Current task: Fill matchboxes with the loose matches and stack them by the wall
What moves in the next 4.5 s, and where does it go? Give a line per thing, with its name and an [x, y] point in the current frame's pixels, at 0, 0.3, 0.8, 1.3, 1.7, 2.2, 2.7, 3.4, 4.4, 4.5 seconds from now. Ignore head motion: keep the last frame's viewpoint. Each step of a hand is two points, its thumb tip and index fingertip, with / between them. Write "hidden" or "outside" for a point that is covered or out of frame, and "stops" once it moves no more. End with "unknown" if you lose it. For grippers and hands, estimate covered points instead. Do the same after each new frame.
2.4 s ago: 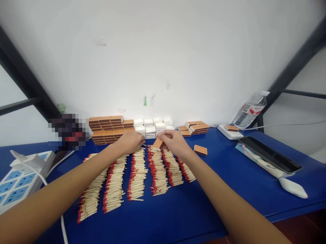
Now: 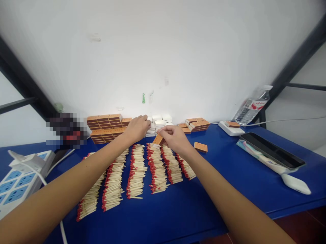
orange matchbox sleeve: [158, 139] [161, 135] [164, 131] [167, 128] [167, 130] [163, 129] [156, 131] [151, 134] [146, 134] [145, 135]
orange matchbox sleeve: hidden [158, 143] [159, 142] [151, 139] [150, 138] [151, 136] [150, 137] [149, 138] [146, 139] [145, 139]
left hand: [149, 126]/[147, 127] [154, 130]/[151, 129] [161, 145]/[152, 143] [151, 142]/[150, 141] [151, 143]/[147, 141] [150, 141]/[151, 131] [151, 142]/[151, 128] [153, 142]/[150, 134] [147, 144]/[151, 134] [147, 145]/[150, 134]
right hand: [157, 130]/[157, 136] [162, 124]/[162, 130] [167, 121]/[167, 126] [170, 120]/[170, 125] [170, 122]/[169, 126] [166, 121]/[167, 126] [158, 126]/[160, 131] [153, 129]/[152, 130] [148, 141]/[147, 136] [147, 141]/[147, 134]

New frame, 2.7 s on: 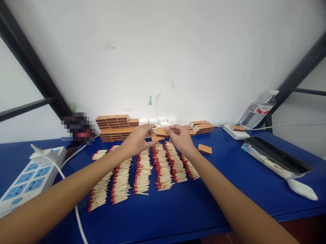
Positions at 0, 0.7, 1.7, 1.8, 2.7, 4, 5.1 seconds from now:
orange matchbox sleeve: [162, 131] [158, 134] [153, 134] [152, 135] [133, 115] stops
orange matchbox sleeve: [156, 137] [156, 138] [153, 138] [152, 138] [133, 118] stops
left hand: [157, 142]/[158, 128] [159, 142]/[156, 134] [154, 144]/[157, 134] [154, 144]/[157, 134] [133, 118]/[135, 111] [135, 120]/[137, 119] [108, 150]/[111, 143]
right hand: [165, 127]/[166, 131] [160, 129]/[158, 130] [155, 140]/[154, 136] [154, 140]/[153, 134] [159, 130]/[161, 126] [160, 132]/[160, 131] [159, 135]/[159, 136]

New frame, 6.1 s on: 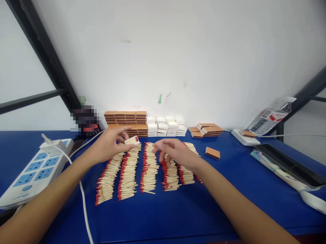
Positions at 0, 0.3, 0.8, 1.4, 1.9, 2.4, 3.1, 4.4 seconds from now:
white matchbox tray: [132, 141] [140, 149] [145, 148] [150, 157] [121, 155] [98, 159] [101, 156] [129, 147]
left hand: [137, 144]/[134, 129] [145, 150]/[146, 135] [150, 152]/[149, 144] [146, 166]/[158, 146] [114, 160]/[127, 154] [102, 161]/[106, 155] [105, 163]/[108, 150] [128, 150]/[134, 143]
right hand: [155, 144]/[153, 150] [143, 152]/[142, 160] [150, 144]/[153, 148] [149, 149]/[151, 151] [148, 148]/[150, 153] [150, 146]/[153, 153] [153, 145]/[155, 152] [151, 147]/[149, 146]

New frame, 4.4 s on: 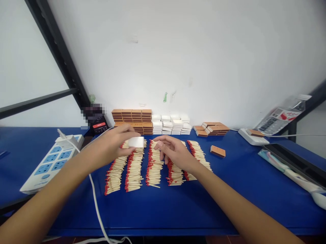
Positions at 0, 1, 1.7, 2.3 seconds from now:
white matchbox tray: [136, 142] [187, 122] stops
right hand: [157, 143]/[154, 143] [194, 124]/[193, 127] [192, 125]/[192, 128] [186, 127]/[185, 125]

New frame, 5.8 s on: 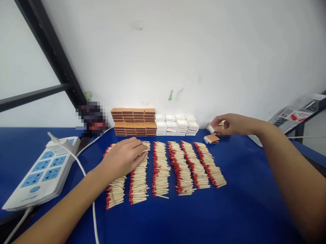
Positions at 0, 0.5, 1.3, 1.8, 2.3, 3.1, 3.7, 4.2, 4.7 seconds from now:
orange matchbox sleeve: [212, 138] [204, 140] [184, 144] [158, 152] [155, 153] [157, 151] [161, 152] [172, 141] [171, 143]
white matchbox tray: [207, 140] [197, 141] [175, 144] [151, 153] hidden hidden [152, 153] [124, 139] [103, 162]
left hand: [146, 152]/[146, 153] [147, 153]/[147, 154] [154, 159]/[156, 142] [155, 158]/[156, 148] [155, 158]/[157, 149] [157, 160]/[156, 147] [158, 163]/[157, 146] [129, 144]/[128, 137] [107, 167]/[109, 157]

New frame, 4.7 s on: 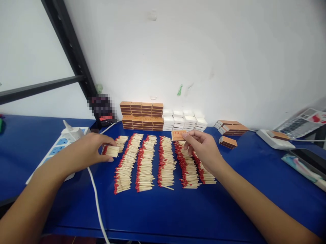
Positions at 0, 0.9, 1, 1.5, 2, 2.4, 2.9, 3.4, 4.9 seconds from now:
orange matchbox sleeve: [179, 136] [180, 134] [180, 135] [180, 134] [180, 134] [180, 135] [179, 135] [179, 135] [177, 142]
white matchbox tray: [111, 150] [111, 159] [112, 158] [112, 152] [112, 153] [112, 153] [115, 142] [151, 128] [179, 130]
left hand: [115, 155]/[116, 146] [112, 161]/[119, 160] [113, 160]/[120, 159] [115, 150]/[121, 146] [114, 160]/[116, 148] [113, 158]/[116, 142] [112, 144]/[117, 133] [155, 124]/[155, 128] [180, 134]/[178, 128]

